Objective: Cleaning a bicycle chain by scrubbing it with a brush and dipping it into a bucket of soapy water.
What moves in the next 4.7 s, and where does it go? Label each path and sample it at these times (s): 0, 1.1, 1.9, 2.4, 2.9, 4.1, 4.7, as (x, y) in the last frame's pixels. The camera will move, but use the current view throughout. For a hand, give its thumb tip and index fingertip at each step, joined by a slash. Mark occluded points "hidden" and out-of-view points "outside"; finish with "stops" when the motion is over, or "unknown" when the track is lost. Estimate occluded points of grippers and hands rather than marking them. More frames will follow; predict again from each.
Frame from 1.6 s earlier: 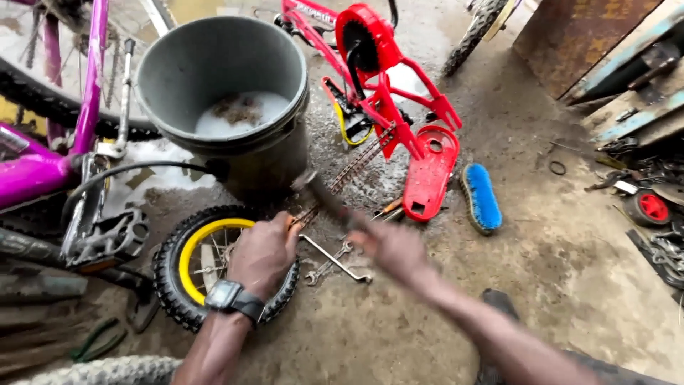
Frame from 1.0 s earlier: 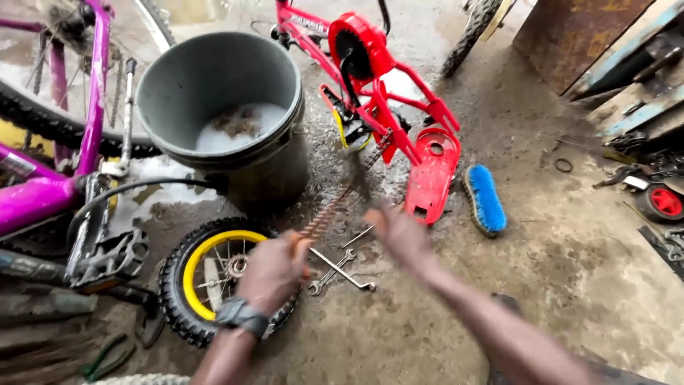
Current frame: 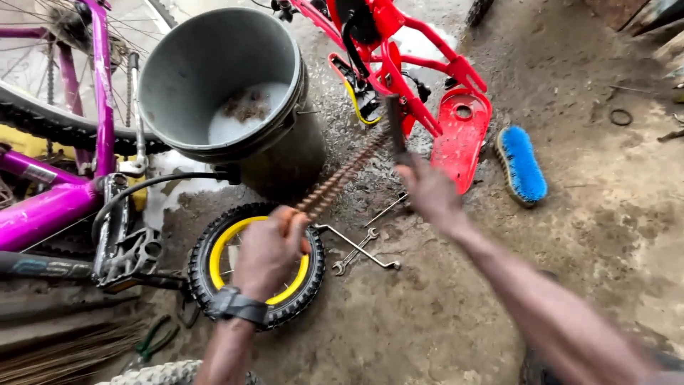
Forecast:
wire brush with dark handle: (400, 144) (410, 215) (413, 217) (416, 221) (412, 210) (412, 207) (432, 217)
rusty bicycle chain: (344, 173) (396, 192) (400, 183) (401, 189) (396, 178) (391, 170) (362, 161)
left hand: (299, 220)/(301, 240) (365, 280)/(356, 280) (378, 266)/(383, 257) (395, 280)/(392, 269) (395, 260)/(386, 270) (358, 229)/(357, 227) (316, 193)/(322, 199)
right hand: (396, 181)/(405, 162) (388, 205)/(389, 199) (398, 202)/(392, 198) (402, 204)/(393, 198) (387, 204)/(398, 204) (390, 188)/(395, 188) (414, 187)/(416, 176)

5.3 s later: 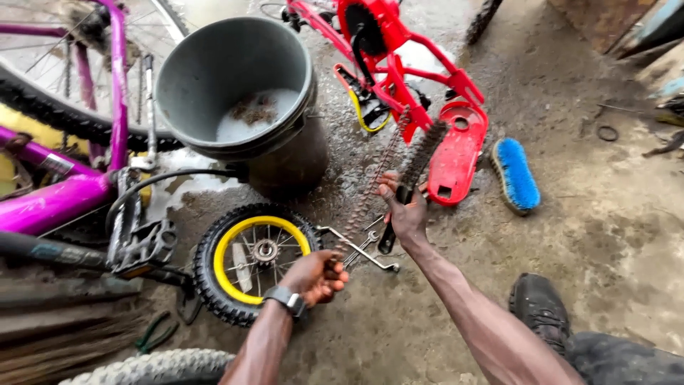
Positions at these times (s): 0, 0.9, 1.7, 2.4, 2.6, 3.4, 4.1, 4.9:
wire brush with dark handle: (407, 187) (383, 239) (409, 200) (394, 164) (394, 176) (376, 187) (387, 198) (406, 164)
rusty bicycle chain: (376, 187) (382, 176) (379, 183) (362, 183) (364, 186) (362, 188) (384, 176) (373, 190)
left hand: (335, 254)/(335, 266) (367, 222)/(369, 217) (348, 216)/(347, 223) (342, 213)/(336, 228) (340, 212)/(333, 226) (344, 216)/(338, 234) (348, 219)/(340, 235) (355, 216)/(351, 238)
right hand: (381, 185)/(387, 177) (367, 233)/(367, 233) (414, 213)/(417, 192) (403, 195)/(413, 184) (395, 195)/(401, 176) (391, 199)/(399, 191) (394, 220)/(406, 204) (407, 194)/(418, 186)

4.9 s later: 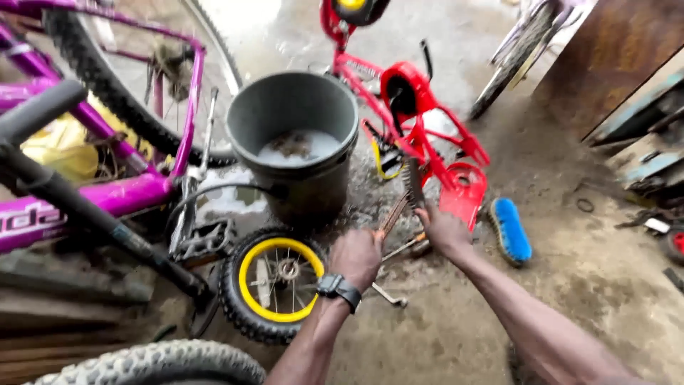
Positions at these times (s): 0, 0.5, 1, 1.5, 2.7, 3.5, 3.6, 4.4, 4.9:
wire brush with dark handle: (417, 195) (394, 224) (423, 193) (397, 232) (439, 219) (413, 231) (438, 240) (422, 224) (431, 238)
rusty bicycle chain: (398, 210) (402, 185) (401, 199) (403, 192) (394, 195) (400, 205) (402, 199) (414, 196) (410, 206)
left hand: (382, 230)/(375, 251) (366, 219)/(359, 234) (385, 224)/(378, 244) (362, 214)/(358, 235) (347, 227)/(352, 248) (366, 236)/(360, 255) (363, 239)/(359, 260) (385, 260)/(381, 256) (391, 259)/(389, 266)
right hand: (418, 220)/(427, 215) (404, 239)/(410, 217) (421, 213)/(428, 208) (404, 253)/(407, 235) (430, 227)/(433, 215) (413, 248)/(416, 240) (424, 240)/(422, 238) (408, 208)/(412, 211) (423, 216)/(418, 227)

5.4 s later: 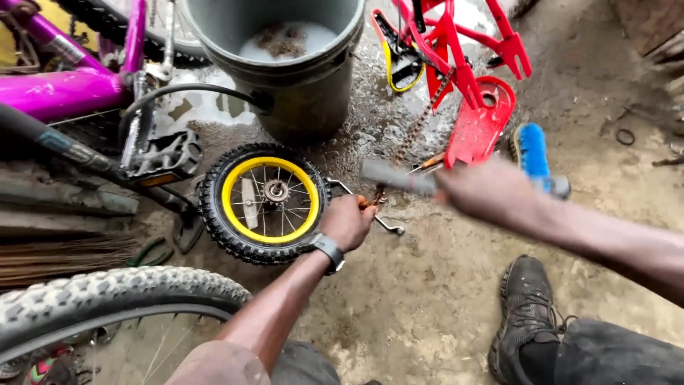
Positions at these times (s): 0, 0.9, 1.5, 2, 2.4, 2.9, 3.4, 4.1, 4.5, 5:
wire brush with dark handle: (444, 186) (439, 164) (460, 184) (501, 120) (421, 178) (421, 130) (419, 121) (428, 117) (440, 119) (414, 150)
rusty bicycle chain: (411, 137) (410, 143) (420, 148) (409, 158) (407, 137) (386, 117) (378, 116) (381, 115) (379, 110) (393, 110)
left hand: (376, 212)/(370, 218) (375, 222)/(368, 229) (380, 218)/(377, 233) (379, 226)/(379, 238) (360, 191)/(351, 214) (337, 164)/(338, 190) (341, 157)/(348, 175) (338, 149)/(344, 174) (328, 144)/(334, 169) (331, 151)/(334, 173)
right hand: (439, 186)/(449, 171) (442, 177)/(427, 171) (476, 177)/(432, 165) (495, 137)/(487, 130) (450, 165)/(425, 146) (403, 153)/(417, 151) (404, 152)/(420, 145) (408, 140)/(423, 136) (431, 135)/(439, 141) (411, 119)/(408, 126)

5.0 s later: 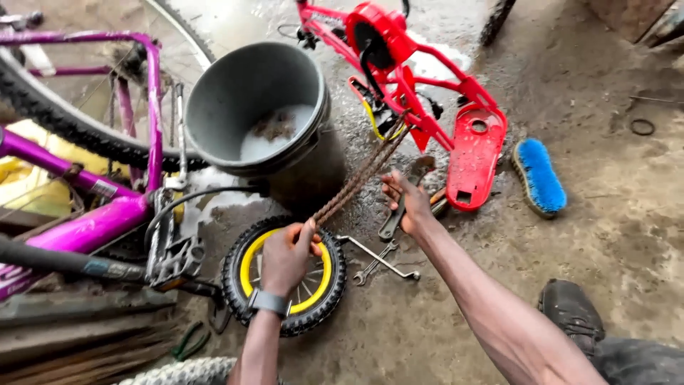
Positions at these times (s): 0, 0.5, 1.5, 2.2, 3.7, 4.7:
wire brush with dark handle: (404, 200) (400, 210) (412, 245) (391, 205) (379, 206) (397, 163)
rusty bicycle chain: (361, 176) (403, 155) (369, 176) (372, 184) (372, 187) (358, 179)
left hand: (311, 224)/(319, 242) (376, 177)/(381, 172) (333, 235)/(335, 234) (337, 227)/(341, 221) (323, 222)/(323, 219) (314, 203)/(312, 214)
right hand: (395, 172)/(395, 178) (384, 194)/(387, 201) (402, 221)/(397, 233) (428, 202)/(424, 201) (379, 229)/(393, 221) (396, 197)/(408, 190)

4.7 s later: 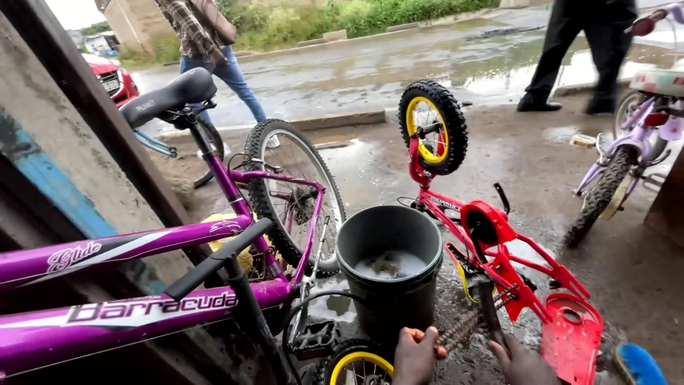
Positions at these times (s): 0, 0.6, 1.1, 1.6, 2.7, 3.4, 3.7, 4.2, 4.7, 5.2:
wire brush with dark handle: (492, 319) (505, 319) (496, 304) (505, 316) (500, 338) (481, 298) (468, 312) (469, 303) (475, 310) (490, 322)
rusty bicycle chain: (470, 321) (481, 312) (479, 307) (527, 286) (491, 323) (475, 326) (492, 316) (483, 305) (473, 307) (470, 308)
red child's bicycle: (489, 237) (489, 237) (510, 223) (543, 211) (499, 231) stops
left hand: (429, 332)/(424, 341) (433, 327)/(429, 339) (447, 317)/(435, 307) (478, 304)/(472, 305) (439, 361)/(437, 354) (439, 352)/(437, 345) (456, 343)/(455, 336) (433, 328)/(424, 328) (426, 339)/(415, 335) (423, 341)/(411, 339)
right hand: (490, 351)/(501, 349) (505, 348)/(512, 339) (507, 323)/(516, 331) (525, 322)/(523, 323) (512, 343)/(521, 343) (480, 333)/(477, 309) (465, 339)/(461, 323) (467, 329)/(484, 321) (491, 327)/(476, 307) (497, 324)/(483, 314)

